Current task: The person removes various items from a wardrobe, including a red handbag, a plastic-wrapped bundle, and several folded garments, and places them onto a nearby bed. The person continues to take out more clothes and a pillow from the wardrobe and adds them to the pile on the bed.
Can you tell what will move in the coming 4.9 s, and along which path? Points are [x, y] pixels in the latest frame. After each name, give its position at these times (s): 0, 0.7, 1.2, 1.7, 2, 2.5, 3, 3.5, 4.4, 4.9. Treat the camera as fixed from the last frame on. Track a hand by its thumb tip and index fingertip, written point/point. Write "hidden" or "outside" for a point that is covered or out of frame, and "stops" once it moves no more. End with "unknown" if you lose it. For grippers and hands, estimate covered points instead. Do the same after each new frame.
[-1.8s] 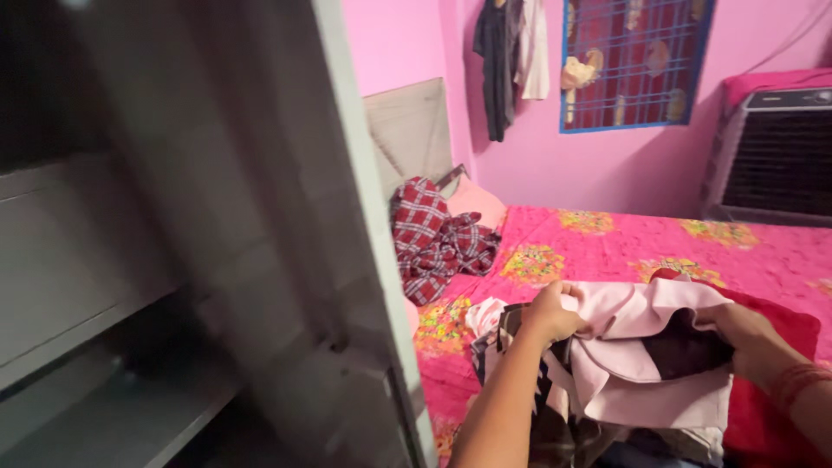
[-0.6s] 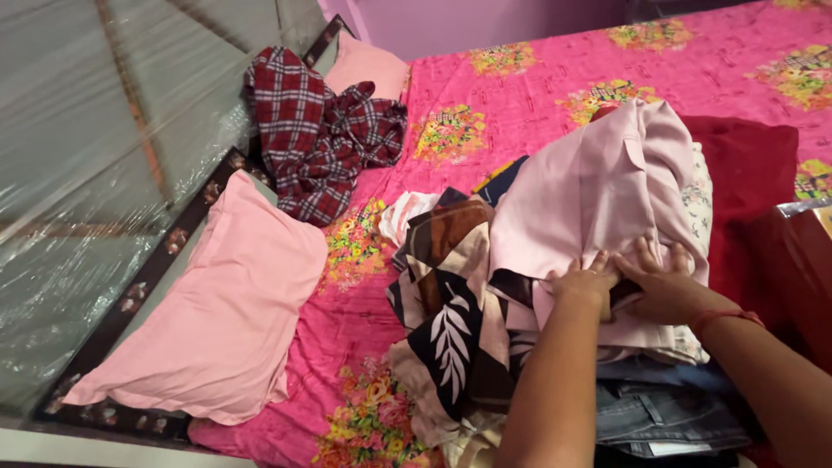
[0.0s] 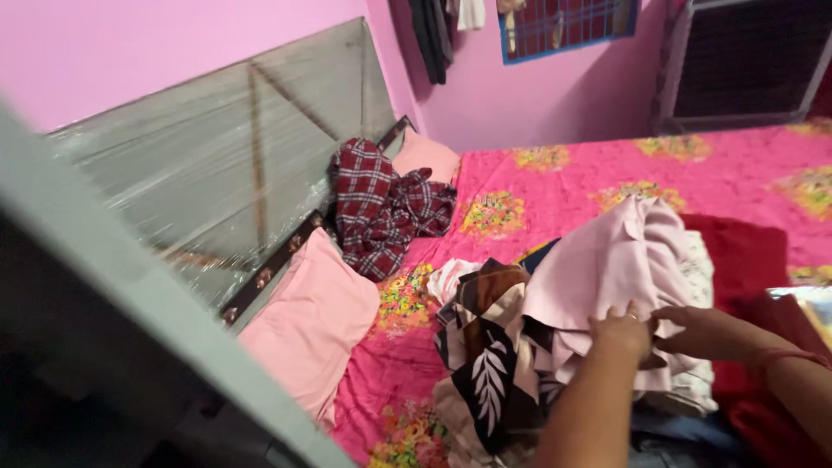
left hand: [666, 361]/[658, 313] [605, 302]/[597, 290] [351, 433]/[346, 393] outside outside outside outside outside outside outside
right hand: [662, 347]/[650, 319] [615, 344]/[605, 324] [413, 373]/[392, 353] outside/[119, 428] outside outside outside outside outside outside

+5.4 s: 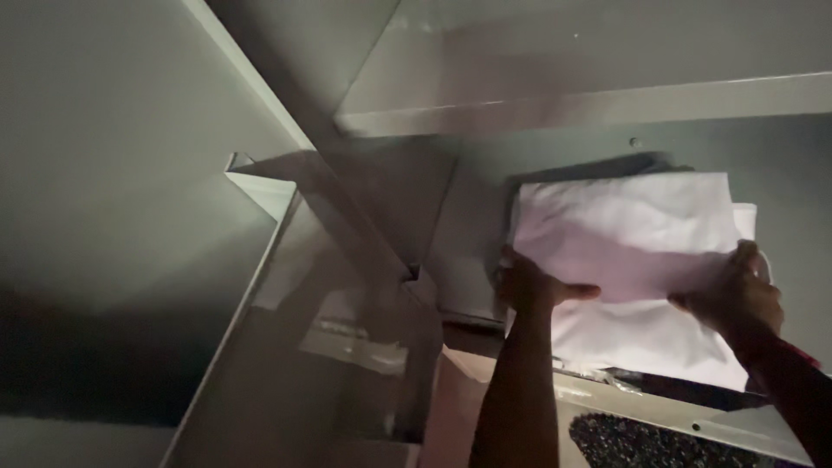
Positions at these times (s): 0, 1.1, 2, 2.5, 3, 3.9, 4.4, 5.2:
folded white garment: [629, 273] [642, 276] [647, 307] [784, 363] outside hidden hidden hidden
left hand: [593, 289]/[497, 252] [579, 280]/[568, 277] [600, 314]/[579, 304] [707, 303]/[648, 261] outside unknown
right hand: [672, 294]/[753, 255] [689, 315]/[732, 301] [762, 339]/[737, 332] outside unknown

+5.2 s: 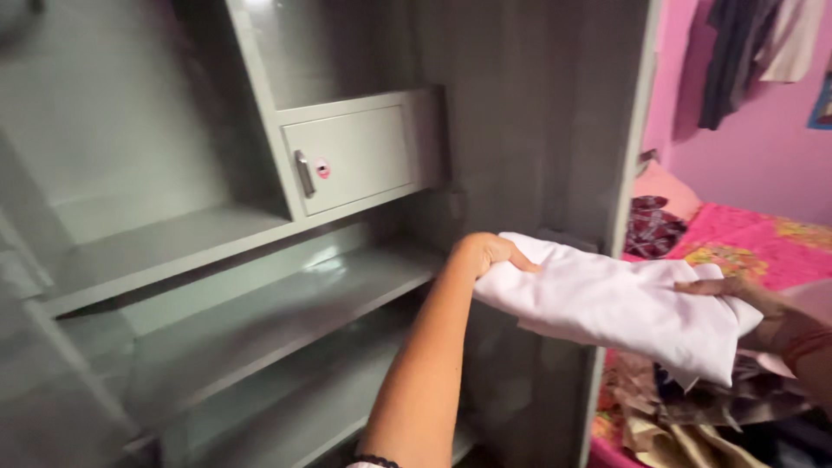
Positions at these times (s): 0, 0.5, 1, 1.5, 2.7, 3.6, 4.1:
folded white garment: [614, 306] [759, 351] outside outside outside stops
left hand: [538, 275]/[532, 272] [660, 317]/[645, 304] [756, 306]/[738, 300] [793, 316]/[785, 304] outside [812, 338]/[809, 323] [622, 316]/[625, 307]
right hand: [688, 279]/[664, 296] outside/[815, 346] outside outside outside [806, 323]/[811, 339] [644, 328]/[624, 320]

